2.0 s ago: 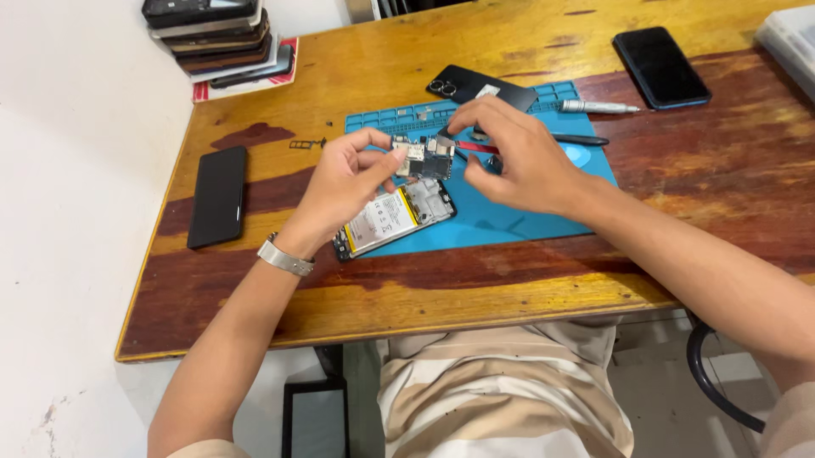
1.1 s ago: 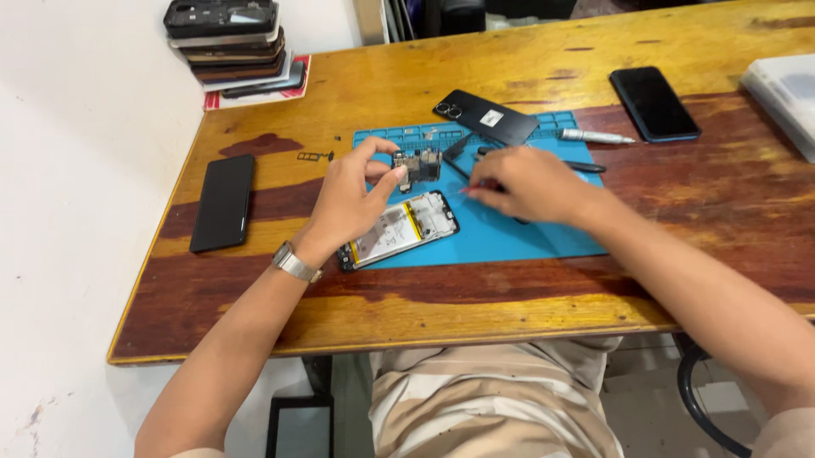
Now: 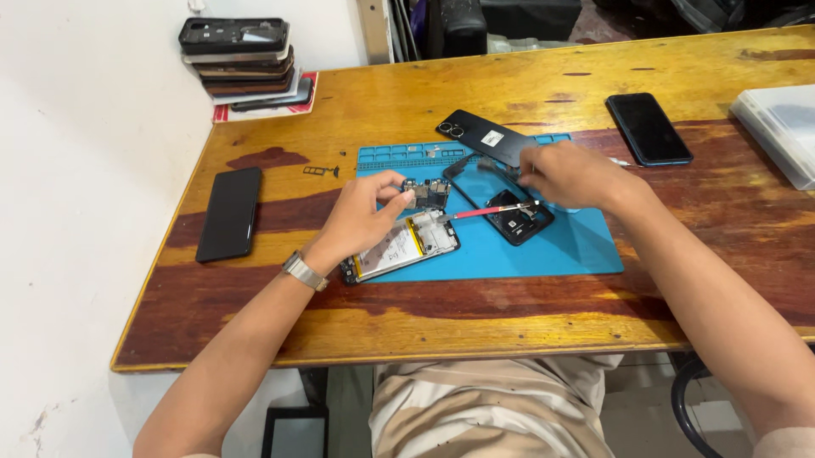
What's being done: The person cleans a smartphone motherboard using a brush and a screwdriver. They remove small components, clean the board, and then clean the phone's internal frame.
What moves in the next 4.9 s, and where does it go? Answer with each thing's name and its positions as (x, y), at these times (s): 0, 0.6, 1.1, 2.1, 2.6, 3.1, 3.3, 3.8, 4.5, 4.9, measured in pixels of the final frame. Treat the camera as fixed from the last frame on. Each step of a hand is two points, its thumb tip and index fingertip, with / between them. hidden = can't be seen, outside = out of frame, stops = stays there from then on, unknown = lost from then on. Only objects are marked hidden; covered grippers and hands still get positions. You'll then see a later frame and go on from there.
smartphone motherboard: (425, 195) (423, 202) (426, 206) (427, 181) (424, 174) (418, 167) (418, 169) (415, 174) (423, 179) (424, 177)
black cleaning brush: (520, 174) (487, 194) (484, 213) (492, 182) (492, 172) (503, 171) (475, 189) (487, 174) (477, 192) (487, 185)
right hand: (524, 181)/(528, 172) (482, 198)/(485, 190) (479, 217)/(476, 207) (477, 189)/(481, 183) (480, 183)/(485, 177) (490, 180)/(494, 173) (472, 195)/(473, 187) (481, 179)/(486, 175) (472, 198)/(475, 193) (480, 191)/(482, 192)

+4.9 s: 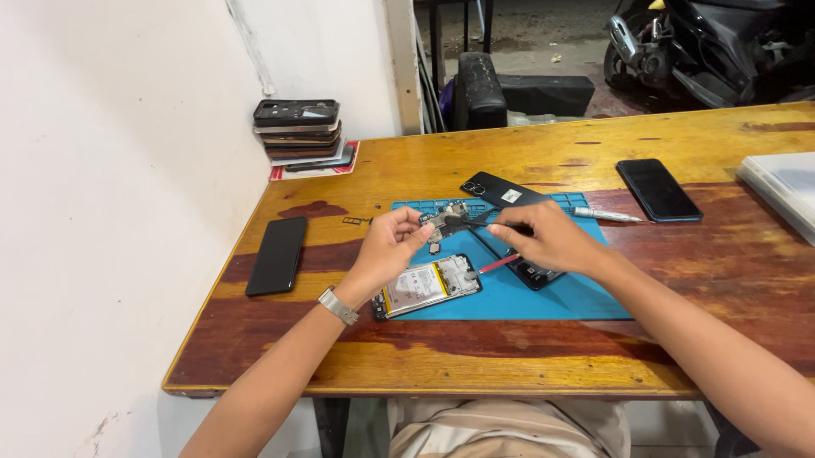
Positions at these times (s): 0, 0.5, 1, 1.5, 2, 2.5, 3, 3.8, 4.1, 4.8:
smartphone motherboard: (446, 219) (445, 215) (450, 219) (462, 218) (472, 223) (462, 237) (464, 237) (464, 240) (465, 239) (464, 233)
black cleaning brush: (499, 225) (500, 215) (496, 214) (481, 245) (502, 220) (491, 231) (493, 230) (490, 232) stops
left hand: (433, 229)/(429, 232) (432, 226)/(429, 229) (438, 227)/(436, 228) (468, 260)/(465, 242) (450, 235)/(439, 222) (442, 223)/(450, 231) (444, 228)/(448, 229) (454, 241)/(454, 237) (452, 237)/(452, 236) (450, 235)/(448, 234)
right hand: (495, 233)/(497, 233) (496, 220)/(499, 224) (489, 222)/(498, 218) (469, 250)/(462, 241) (487, 228)/(483, 240) (478, 239)/(477, 252) (479, 240)/(474, 248) (478, 243)/(474, 252) (478, 243)/(471, 250) (479, 242)/(481, 228)

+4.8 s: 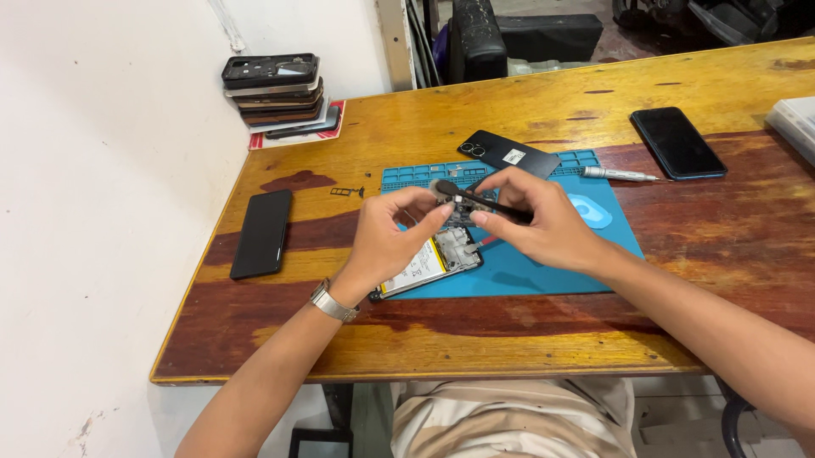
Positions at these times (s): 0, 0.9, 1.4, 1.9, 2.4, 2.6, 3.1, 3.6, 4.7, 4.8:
smartphone motherboard: (463, 209) (451, 192) (454, 190) (454, 189) (446, 183) (446, 182) (443, 182) (446, 173) (444, 180) (458, 192)
black cleaning brush: (488, 204) (499, 190) (499, 195) (499, 191) (504, 185) (497, 192) (494, 194) (493, 194) (528, 163) (513, 188)
left hand: (448, 211)/(446, 210) (433, 200)/(431, 195) (432, 201)/(432, 191) (435, 199)/(434, 191) (431, 193)/(429, 189) (429, 192)/(427, 188) (424, 189)/(427, 180) (422, 190)/(430, 184) (422, 191)/(429, 188) (434, 202)/(439, 197)
right hand: (480, 218)/(482, 201) (498, 197)/(508, 195) (496, 204)/(505, 198) (494, 200)/(506, 195) (500, 191)/(511, 188) (493, 200)/(503, 194) (492, 203)/(502, 197) (491, 203)/(502, 197) (514, 180)/(516, 179) (494, 207)/(495, 202)

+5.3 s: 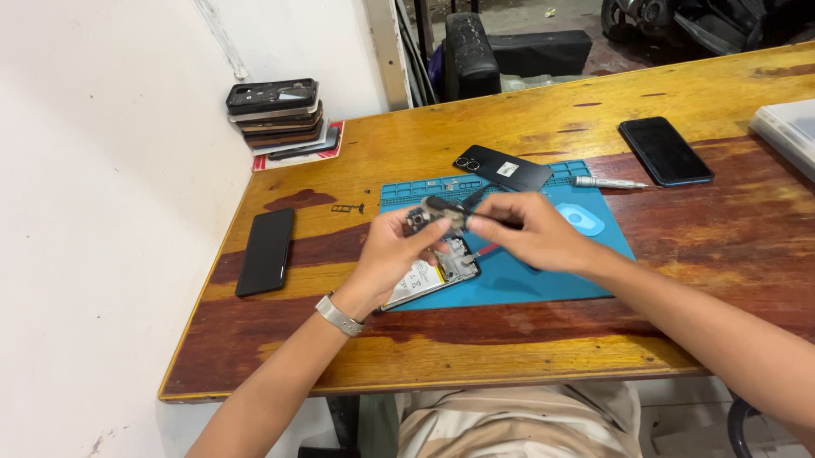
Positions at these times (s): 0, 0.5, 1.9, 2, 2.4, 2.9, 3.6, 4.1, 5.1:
smartphone motherboard: (436, 219) (423, 215) (416, 211) (417, 211) (421, 214) (416, 208) (422, 216) stops
black cleaning brush: (479, 215) (493, 210) (495, 212) (495, 218) (496, 216) (492, 211) (492, 213) (500, 206) (484, 200)
left hand: (445, 224)/(451, 222) (434, 216)/(434, 225) (427, 209)/(429, 218) (427, 209)/(429, 220) (432, 213)/(435, 220) (425, 209)/(429, 219) (433, 218)/(434, 225) (427, 218)/(427, 225) (404, 223)/(413, 221)
right hand: (473, 226)/(474, 234) (487, 211)/(497, 218) (486, 218)/(494, 213) (485, 225)/(495, 222) (486, 222)/(498, 224) (484, 218)/(489, 212) (484, 218)/(488, 212) (488, 213)/(498, 215) (485, 209)/(492, 205)

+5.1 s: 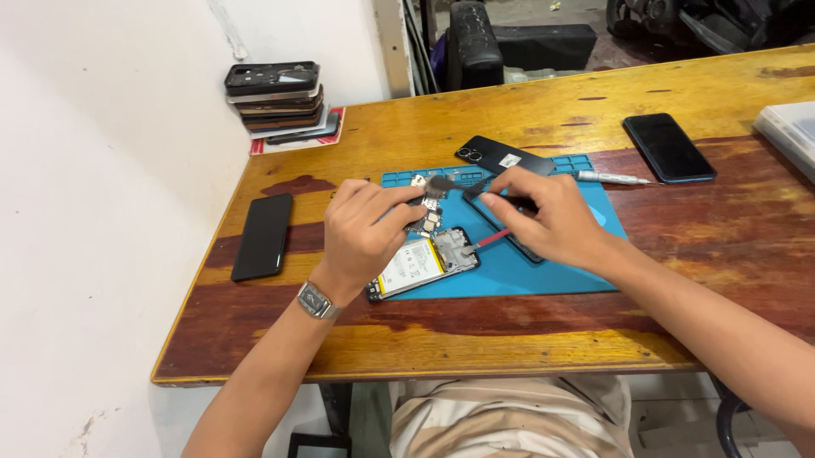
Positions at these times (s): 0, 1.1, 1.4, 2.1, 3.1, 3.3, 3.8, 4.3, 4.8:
smartphone motherboard: (424, 207) (460, 236) (458, 206) (452, 202) (426, 194) (426, 195) (429, 197) (408, 190) (419, 195)
red-handled precision tool: (495, 235) (495, 235) (495, 235) (495, 235) (495, 235) (495, 235) (495, 235) (495, 235) (493, 192)
black cleaning brush: (488, 193) (479, 219) (489, 179) (481, 190) (480, 192) (480, 193) (488, 206) (503, 236) (515, 207)
left hand: (405, 214)/(415, 212) (436, 245)/(447, 241) (431, 223)/(431, 183) (450, 218)/(436, 209) (437, 203)/(439, 197) (437, 204)/(439, 200) (440, 209)/(444, 199) (424, 194)/(417, 196) (433, 206)/(430, 199)
right hand: (488, 202)/(495, 198) (470, 234)/(471, 236) (488, 202)/(489, 206) (479, 210)/(481, 221) (485, 201)/(477, 219) (485, 204)/(476, 219) (482, 214)/(477, 207) (497, 251)/(487, 237) (516, 216)/(518, 196)

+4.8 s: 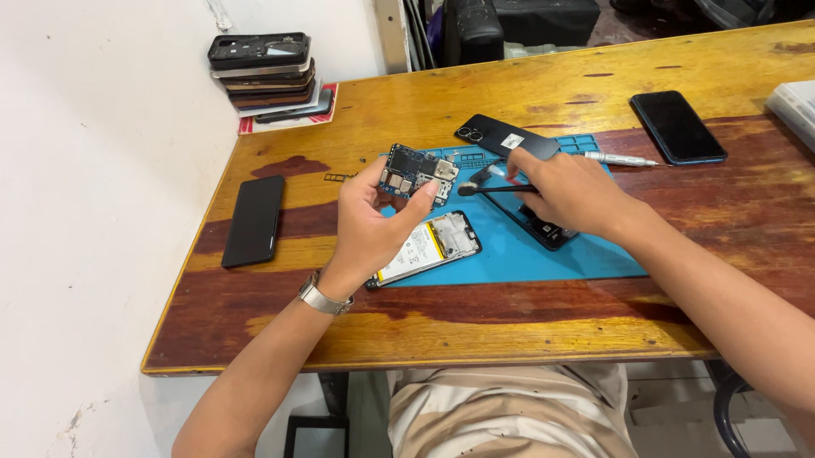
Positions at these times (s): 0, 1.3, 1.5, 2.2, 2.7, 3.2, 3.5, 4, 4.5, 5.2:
smartphone motherboard: (419, 176) (413, 168) (415, 168) (421, 171) (421, 171) (424, 173) (423, 173) (421, 172) (428, 182) (456, 185)
red-handled precision tool: (499, 173) (494, 203) (511, 213) (515, 224) (506, 225) (503, 226) (499, 224) (497, 222) (506, 226) (557, 237)
black cleaning brush: (520, 188) (579, 190) stops
left hand: (434, 188)/(431, 180) (427, 177)/(423, 172) (430, 177)/(424, 167) (433, 178)/(431, 175) (433, 180)/(431, 176) (434, 179)/(432, 176) (434, 179)/(432, 175) (431, 179)/(430, 176) (436, 190)/(436, 182) (461, 214)/(463, 192)
right hand: (520, 198)/(522, 177) (491, 200)/(497, 195) (491, 210)/(492, 204) (484, 221)/(487, 210) (472, 232)/(470, 209) (474, 227)/(472, 210) (479, 226)/(474, 207) (478, 228)/(475, 209) (473, 242)/(470, 218) (505, 216)/(491, 200)

